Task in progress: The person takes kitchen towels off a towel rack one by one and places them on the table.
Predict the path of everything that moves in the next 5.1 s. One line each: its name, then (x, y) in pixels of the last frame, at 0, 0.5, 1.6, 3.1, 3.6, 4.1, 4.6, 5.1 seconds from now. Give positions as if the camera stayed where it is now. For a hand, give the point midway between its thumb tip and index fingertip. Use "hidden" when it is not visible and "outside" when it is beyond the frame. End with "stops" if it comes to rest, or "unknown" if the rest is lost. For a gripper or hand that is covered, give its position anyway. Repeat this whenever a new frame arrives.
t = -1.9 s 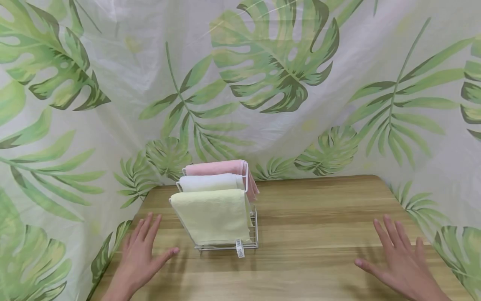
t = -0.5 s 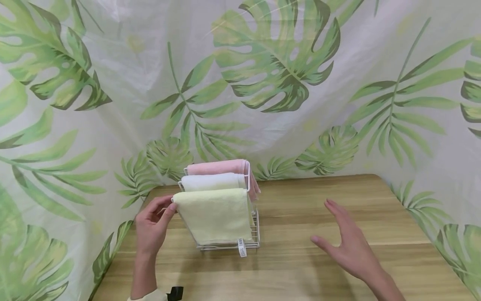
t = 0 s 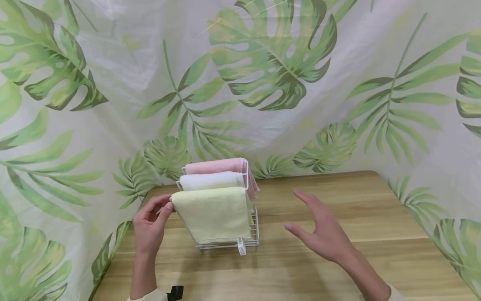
pale yellow towel: (216, 214) (216, 214) (216, 214) (216, 212) (212, 201) (211, 184) (214, 171) (235, 161)
right hand: (280, 207) (254, 197) (204, 196) (204, 188) (204, 172) (205, 154) (210, 140) (233, 129)

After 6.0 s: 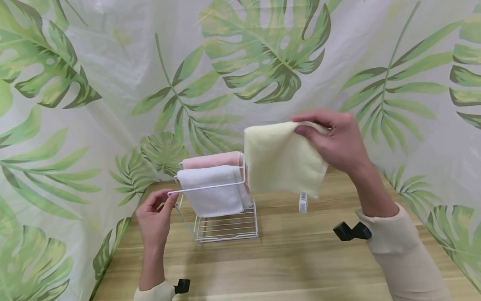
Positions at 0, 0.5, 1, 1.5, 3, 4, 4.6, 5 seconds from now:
pale yellow towel: (284, 159) (286, 191) (278, 214) (278, 232) (282, 241) (281, 233) stops
right hand: (284, 127) (289, 158) (284, 184) (281, 202) (277, 206) (273, 203) (273, 204) (273, 199)

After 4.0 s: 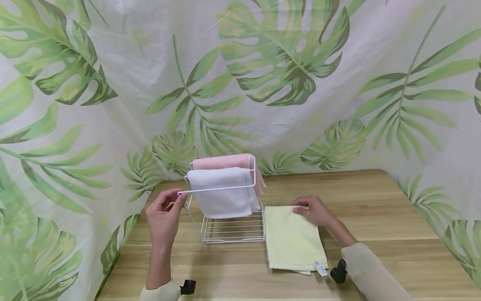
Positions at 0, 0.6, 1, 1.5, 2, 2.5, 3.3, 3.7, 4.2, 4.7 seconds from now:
right hand: (281, 207) (282, 208) (282, 203) (274, 184) (253, 168) (232, 162) (211, 160) (205, 162) (208, 169) (210, 174)

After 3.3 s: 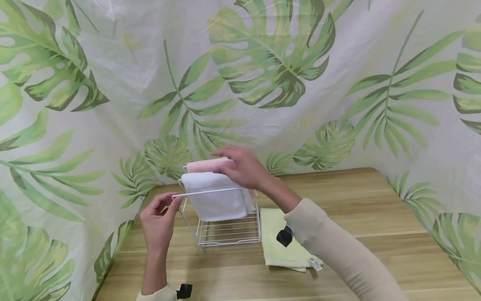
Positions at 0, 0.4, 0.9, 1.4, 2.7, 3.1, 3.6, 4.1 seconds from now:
white towel: (218, 196) (218, 196) (218, 196) (220, 196) (220, 196) (221, 194) (214, 186) (211, 173)
right hand: (204, 162) (199, 165) (202, 172) (204, 176) (206, 177) (205, 173) (202, 162) (203, 146)

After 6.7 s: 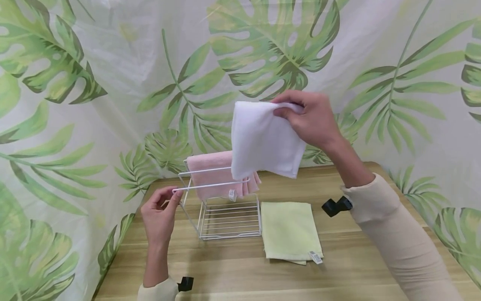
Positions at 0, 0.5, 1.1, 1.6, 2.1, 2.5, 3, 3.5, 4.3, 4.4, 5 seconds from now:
white towel: (267, 139) (290, 146) (322, 171) (333, 194) (342, 211) (351, 224) (362, 240) (354, 243) (345, 233) stops
right hand: (263, 109) (292, 118) (314, 144) (322, 169) (331, 186) (340, 199) (353, 215) (341, 219) (328, 205) (327, 204) (325, 202)

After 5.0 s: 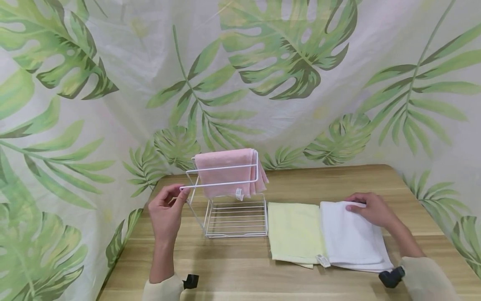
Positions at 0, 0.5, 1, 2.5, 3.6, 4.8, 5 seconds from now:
right hand: (334, 204) (332, 205) (331, 206) (330, 202) (286, 163) (239, 146) (233, 145)

